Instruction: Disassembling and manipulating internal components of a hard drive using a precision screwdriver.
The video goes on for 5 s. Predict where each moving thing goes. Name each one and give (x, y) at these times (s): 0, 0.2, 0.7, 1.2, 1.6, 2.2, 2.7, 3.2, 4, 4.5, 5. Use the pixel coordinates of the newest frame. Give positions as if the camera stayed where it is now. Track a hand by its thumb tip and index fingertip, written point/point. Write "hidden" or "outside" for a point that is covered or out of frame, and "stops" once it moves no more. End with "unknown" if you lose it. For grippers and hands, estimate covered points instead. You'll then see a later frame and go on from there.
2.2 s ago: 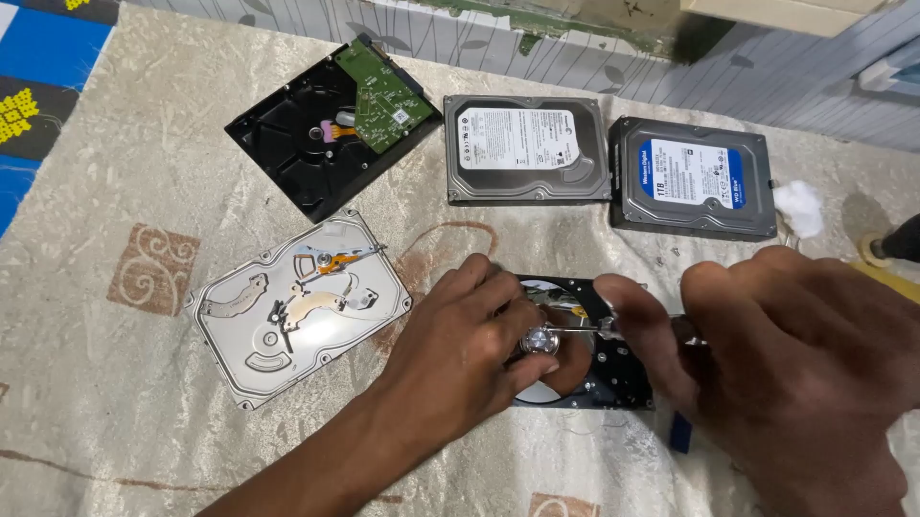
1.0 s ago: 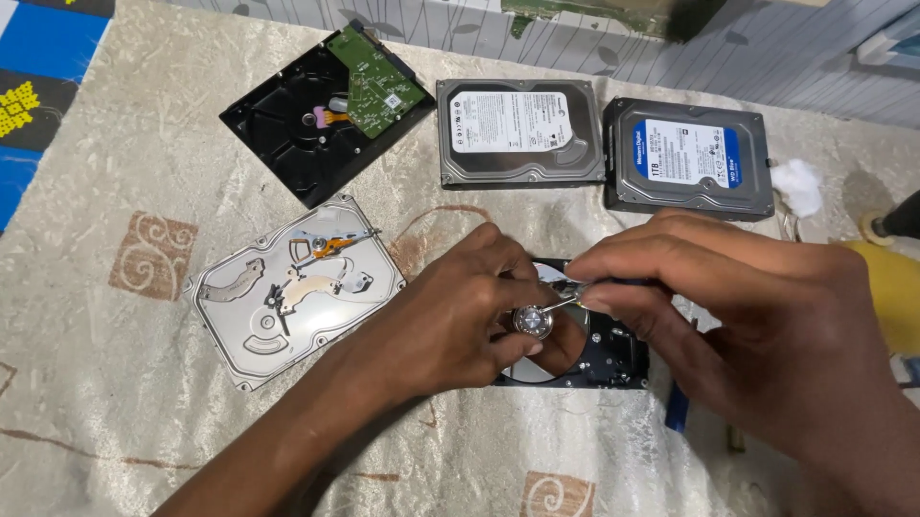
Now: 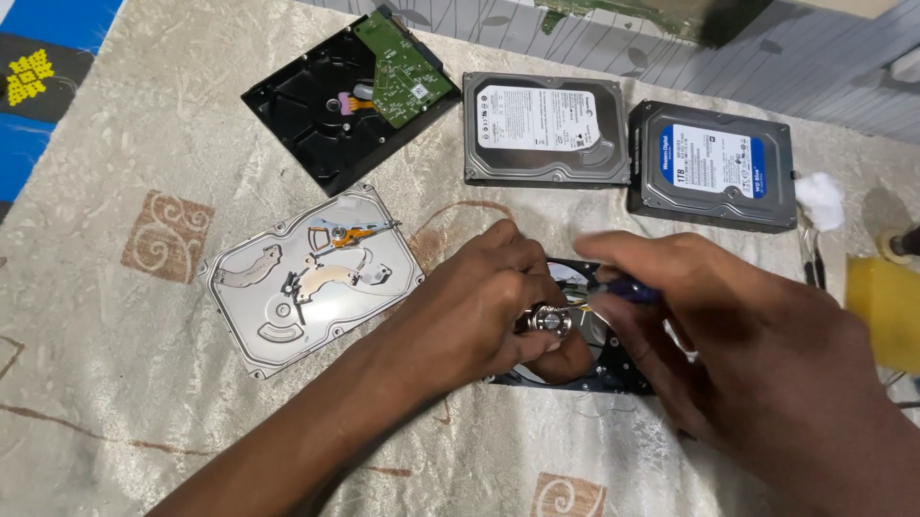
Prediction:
screwdriver with dark blue handle: (604, 293) (631, 308) (599, 312) (600, 276) (599, 301) (605, 303) (616, 299) (621, 288) (550, 310) (585, 285) (681, 253)
left hand: (556, 349)/(557, 308) (550, 348)/(555, 303) (546, 348)/(540, 320) (550, 349)/(542, 311) (555, 349)/(546, 321) (553, 350)/(572, 302) (550, 344)/(564, 302) (554, 348)/(561, 300) (548, 338)/(560, 304) (553, 344)/(554, 295) (556, 342)/(580, 303)
right hand: (607, 308)/(598, 240) (590, 267)/(718, 306) (600, 319)/(630, 315) (573, 300)/(665, 228) (612, 314)/(597, 259) (618, 322)/(603, 270) (646, 315)/(604, 275) (671, 290)/(616, 258) (584, 300)/(574, 279) (602, 300)/(575, 272) (668, 282)/(698, 225)

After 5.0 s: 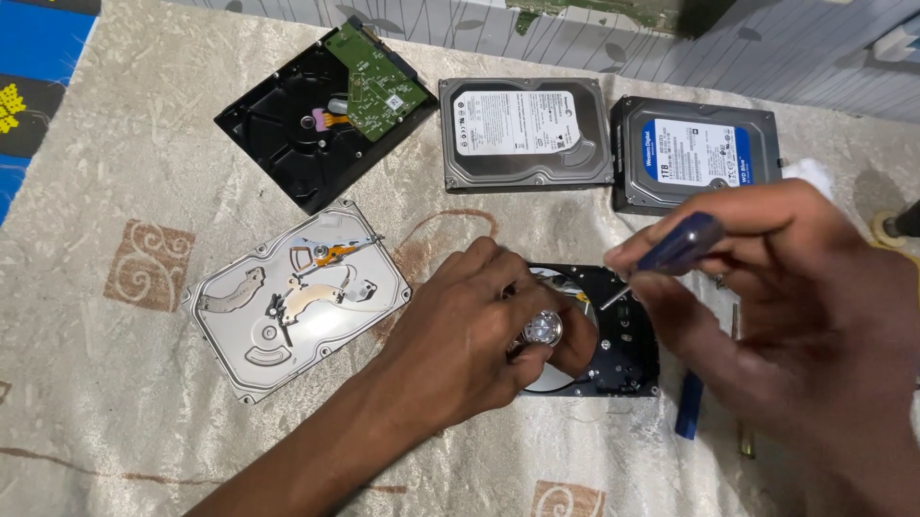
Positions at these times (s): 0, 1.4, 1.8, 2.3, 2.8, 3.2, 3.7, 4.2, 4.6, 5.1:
screwdriver with dark blue handle: (654, 263) (596, 280) (591, 285) (586, 307) (589, 307) (593, 303) (591, 294) (585, 304) (610, 311) (596, 312)
left hand: (543, 351)/(564, 310) (543, 352)/(545, 300) (539, 349)/(532, 307) (542, 355)/(536, 305) (540, 356)/(544, 304) (545, 355)/(559, 294) (541, 354)/(537, 305) stops
right hand: (643, 293)/(669, 234) (578, 303)/(600, 258) (573, 306)/(593, 262) (583, 333)/(573, 288) (609, 312)/(606, 256) (585, 324)/(578, 266) (611, 314)/(586, 253) (573, 322)/(567, 273) (620, 339)/(589, 267) (583, 335)/(562, 291)

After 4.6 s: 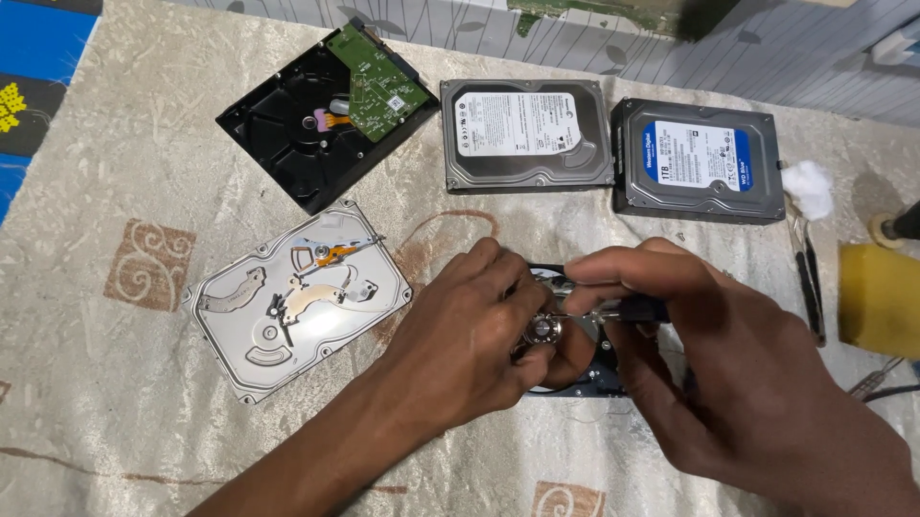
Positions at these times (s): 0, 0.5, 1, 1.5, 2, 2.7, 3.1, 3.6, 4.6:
screwdriver with dark blue handle: (611, 312) (597, 312) (628, 289) (635, 291) (740, 288) (738, 320) (736, 327) hidden hidden
small metal platter clamp ring: (542, 329) (542, 329) (542, 329) (542, 329) (540, 327) (536, 329) (534, 326) (580, 315) (560, 336)
left hand: (542, 354)/(534, 308) (543, 354)/(537, 303) (547, 352)/(535, 306) (547, 354)/(533, 295) (551, 352)/(541, 288) (538, 346)/(526, 309) (536, 336)/(532, 297) (581, 344)/(586, 279) (567, 308)/(578, 289)
right hand: (621, 339)/(591, 267) (584, 335)/(564, 291) (611, 304)/(605, 272) (583, 325)/(550, 311) (599, 340)/(551, 316) (564, 314)/(582, 327) (556, 317)/(576, 317) (596, 312)/(606, 315) (569, 339)/(575, 312)

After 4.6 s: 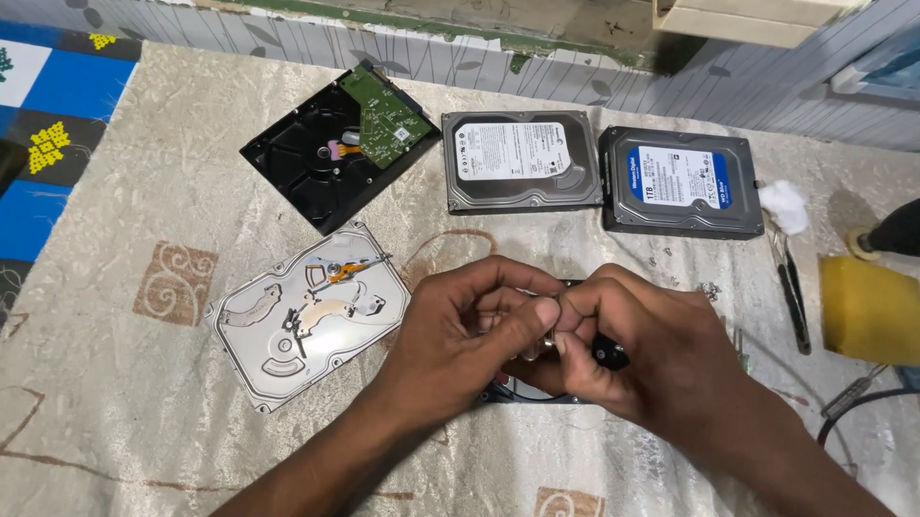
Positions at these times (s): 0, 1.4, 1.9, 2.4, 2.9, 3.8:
screwdriver with dark blue handle: hidden (584, 341) (577, 332) (573, 326) (572, 329) (583, 333)
small metal platter clamp ring: (551, 339) (542, 297) (537, 292) (543, 290) (539, 284) (546, 292)
left hand: (555, 311)/(565, 295) (537, 307)/(541, 296) (534, 303)/(535, 293) (540, 307)/(539, 293) (533, 302)/(531, 287) (543, 318)/(534, 305)
right hand: (560, 343)/(564, 317) (568, 342)/(545, 305) (546, 342)/(551, 306) (554, 320)/(559, 310) (548, 339)/(555, 297) (541, 331)/(565, 305)

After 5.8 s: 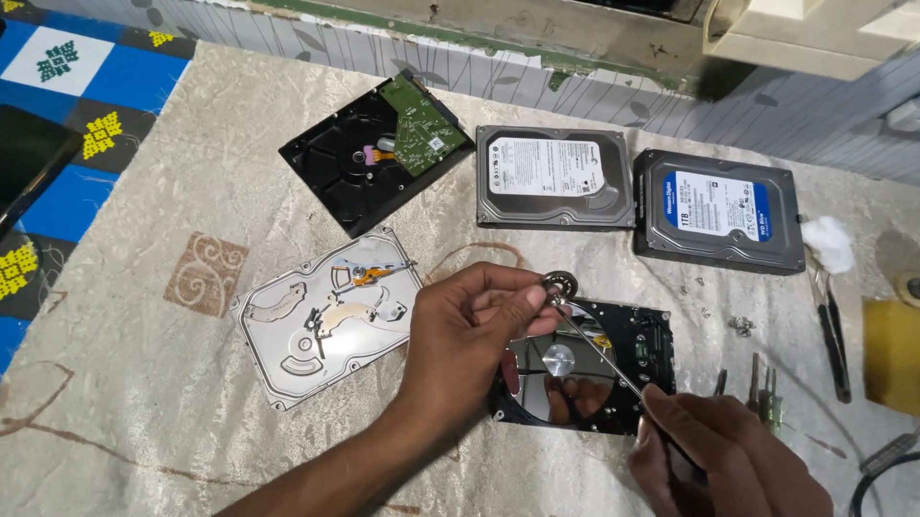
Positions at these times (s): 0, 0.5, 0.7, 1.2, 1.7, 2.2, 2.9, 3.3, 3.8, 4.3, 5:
screwdriver with dark blue handle: (643, 396) (642, 387) (638, 381) (649, 365) (648, 365) (646, 359) (631, 375) (664, 369) (673, 408) (671, 418) (647, 447)
small metal platter clamp ring: (558, 287) (555, 285) (553, 280) (548, 271) (549, 272) (547, 272) (563, 283) (587, 308) (619, 348) (635, 368) (634, 381)
left hand: (544, 298)/(545, 289) (539, 300)/(541, 291) (538, 299)/(538, 290) (534, 292)/(532, 284) (533, 298)/(531, 281) (534, 300)/(531, 283) (551, 312)/(550, 299) (573, 333)/(575, 320) (604, 383)/(600, 371) (625, 411)/(619, 388) (637, 404)/(647, 366)
right hand: (637, 421)/(645, 388) (640, 420)/(649, 376) (639, 406)/(646, 373) (647, 382)/(656, 354) (644, 377)/(659, 351) (649, 371)/(649, 338) (619, 392)/(627, 336) (654, 366)/(667, 376) (625, 362)/(645, 347) (616, 377)/(648, 365) (630, 408)/(644, 384)

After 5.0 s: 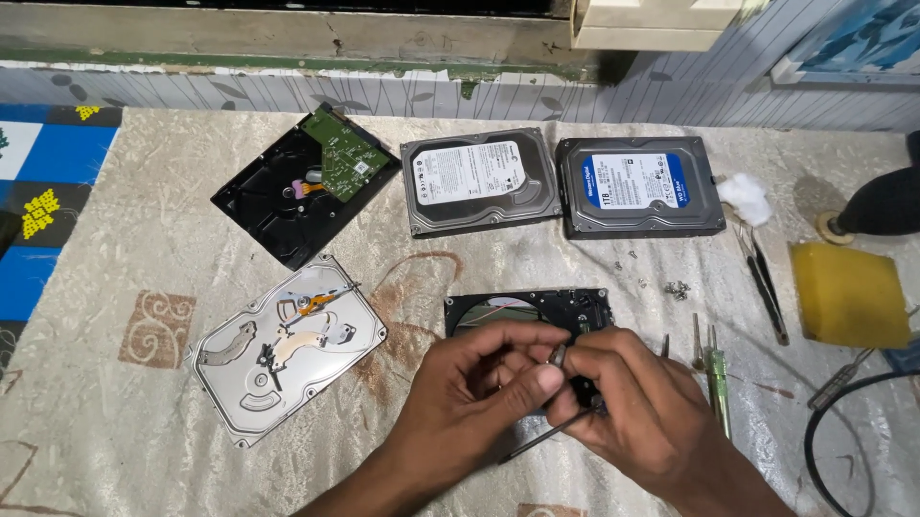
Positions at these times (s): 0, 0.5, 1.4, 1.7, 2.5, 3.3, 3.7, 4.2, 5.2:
screwdriver with dark blue handle: (575, 418) (632, 402) (726, 275) (735, 271) (724, 268) (655, 315) (589, 344) (561, 315) (553, 313)
small metal platter clamp ring: (556, 358) (545, 366) (516, 340) (504, 348) (506, 347) (502, 348) (466, 330) (475, 341) hidden
left hand: (557, 378)/(568, 342) (538, 354)/(542, 382) (521, 361)/(519, 321) (509, 372)/(521, 322) (519, 363)/(518, 322) (509, 369)/(513, 328) (478, 331)/(481, 306) (479, 364)/(493, 319) (497, 366)/(505, 326)
right hand: (554, 383)/(569, 359) (596, 391)/(605, 396) (696, 285)/(699, 286) (699, 277)/(716, 271) (701, 275)/(711, 283) (633, 338)/(639, 317) (566, 356)/(562, 355) (552, 341)/(554, 332) (549, 340)/(550, 335)

